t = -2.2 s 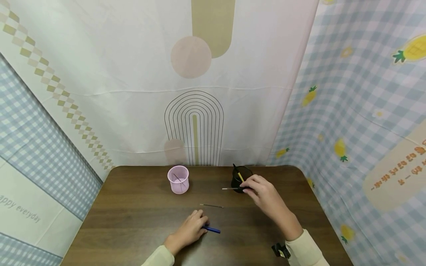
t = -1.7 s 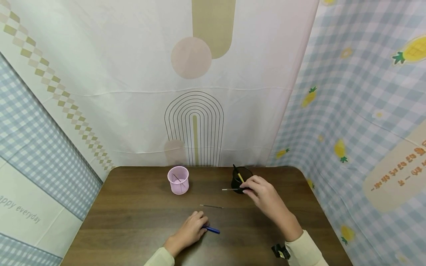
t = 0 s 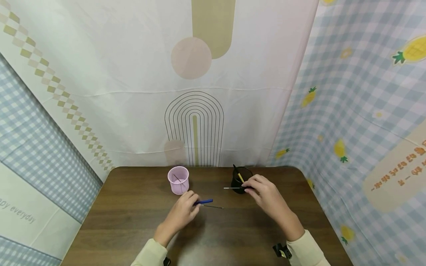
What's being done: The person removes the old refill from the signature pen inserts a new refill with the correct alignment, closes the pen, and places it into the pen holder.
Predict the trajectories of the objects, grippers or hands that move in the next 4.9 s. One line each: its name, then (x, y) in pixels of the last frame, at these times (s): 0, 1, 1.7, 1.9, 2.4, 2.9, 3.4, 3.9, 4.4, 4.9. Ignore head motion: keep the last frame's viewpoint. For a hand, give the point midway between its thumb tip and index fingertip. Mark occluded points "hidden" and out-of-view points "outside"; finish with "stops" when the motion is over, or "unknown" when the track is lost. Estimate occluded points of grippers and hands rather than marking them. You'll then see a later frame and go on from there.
blue pen barrel: (203, 202) (208, 190) (213, 188) (214, 188) (217, 188) (220, 188) (224, 187) stops
left hand: (201, 203) (205, 191) (208, 188) (209, 187) (213, 187) (216, 187) (220, 187) (222, 186) stops

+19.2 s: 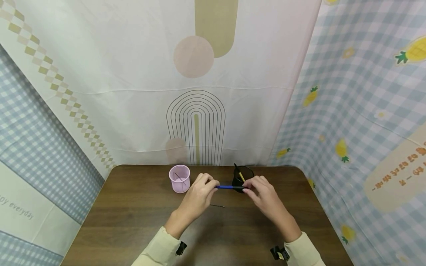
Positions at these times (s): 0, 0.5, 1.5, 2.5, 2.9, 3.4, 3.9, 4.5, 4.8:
blue pen barrel: (224, 187) (223, 187) (225, 188) (227, 185) (229, 178) (238, 170) (241, 170) (245, 170) (246, 172)
black pen grip section with refill: (240, 188) (239, 188) (240, 188) (241, 184) (245, 177) (254, 169) stops
left hand: (219, 186) (220, 186) (220, 187) (223, 186) (218, 184) (214, 188) (213, 194) (212, 201) (213, 205)
right hand: (245, 189) (244, 189) (242, 190) (242, 186) (250, 178) (257, 169) (259, 168) stops

